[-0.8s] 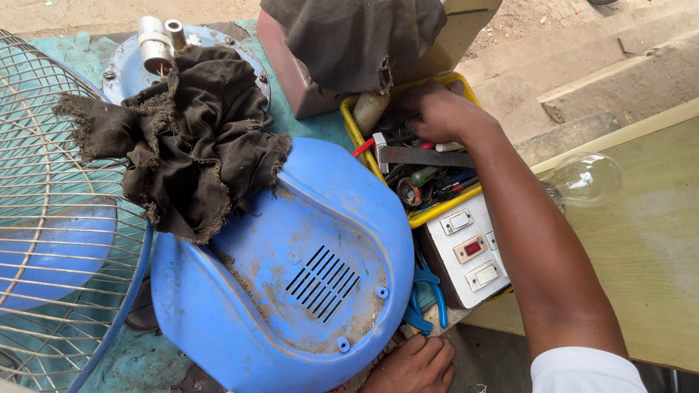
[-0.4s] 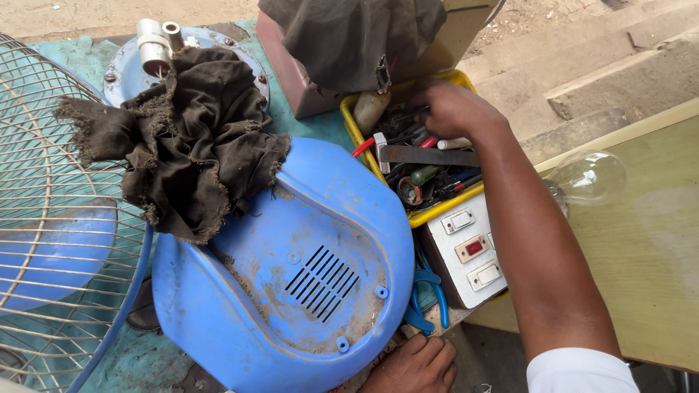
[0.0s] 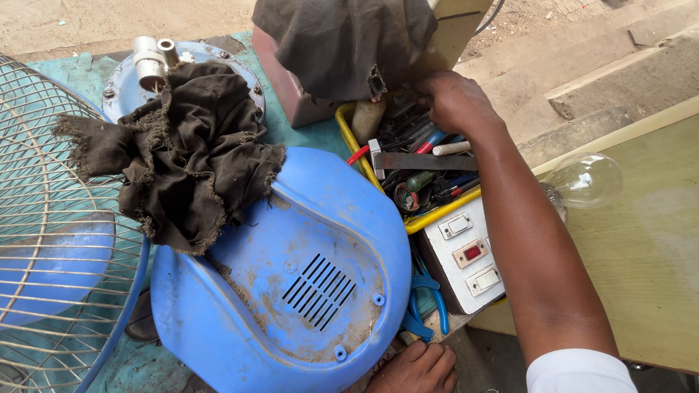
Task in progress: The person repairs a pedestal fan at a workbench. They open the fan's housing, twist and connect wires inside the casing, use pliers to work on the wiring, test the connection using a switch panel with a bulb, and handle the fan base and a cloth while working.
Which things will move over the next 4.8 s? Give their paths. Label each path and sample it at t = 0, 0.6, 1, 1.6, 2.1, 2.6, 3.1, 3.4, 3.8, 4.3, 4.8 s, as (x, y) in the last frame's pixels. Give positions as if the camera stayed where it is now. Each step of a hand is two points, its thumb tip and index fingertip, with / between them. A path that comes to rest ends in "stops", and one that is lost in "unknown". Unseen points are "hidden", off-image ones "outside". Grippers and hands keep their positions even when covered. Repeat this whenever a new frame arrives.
small cream wire sleeve: hidden hidden hidden hidden hidden hidden (455, 104) (465, 204) outside hidden hidden
left hand: (441, 378)/(439, 372) (439, 376)/(435, 374) (437, 377)/(433, 373) (440, 384)/(433, 375) (440, 386)/(431, 374) (435, 384)/(434, 371) (422, 386)/(438, 361) outside outside outside outside
right hand: (427, 101)/(415, 87) (432, 105)/(416, 92) (409, 112)/(407, 103) (413, 108)/(414, 94) (413, 110)/(414, 98) (409, 105)/(410, 97) (448, 117)/(452, 102) (464, 211)/(458, 203) outside outside outside

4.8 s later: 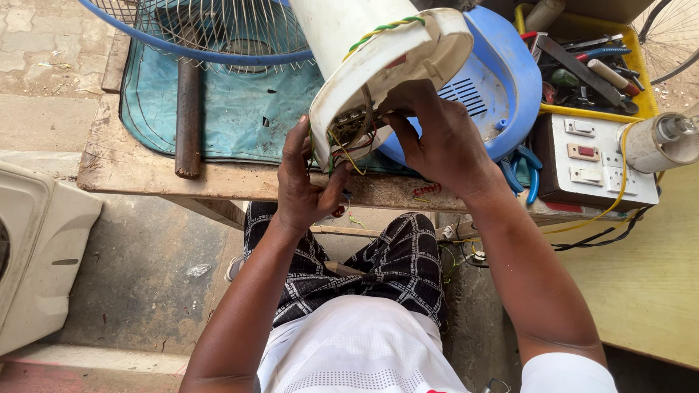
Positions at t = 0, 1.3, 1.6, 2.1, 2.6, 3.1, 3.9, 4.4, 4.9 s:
white pedestal fan column housing: (366, 52) (368, 51) (369, 51) (367, 45) (366, 41) (378, 37) stops
blue-handled cutting pliers: (529, 160) (529, 160) (529, 160) (529, 160) (529, 160) (529, 160) (523, 160) (520, 187) (515, 236)
small cream wire sleeve: hidden hidden hidden hidden hidden (422, 216) (436, 233) (434, 217) (432, 202)
left hand: (347, 165)/(304, 119) (341, 158)/(320, 125) (341, 158)/(319, 125) (340, 157)/(320, 127) (340, 157)/(321, 129) (380, 219)/(377, 191) (429, 234)/(426, 236) (424, 221)/(424, 225) (424, 205)/(425, 210)
right hand: (389, 115)/(395, 100) (390, 116)/(397, 72) (391, 115)/(394, 78) (392, 115)/(399, 69) (392, 106)/(413, 66) (432, 223)/(439, 214) (499, 198)/(517, 195) (501, 219)/(515, 221) (505, 261)/(510, 254)

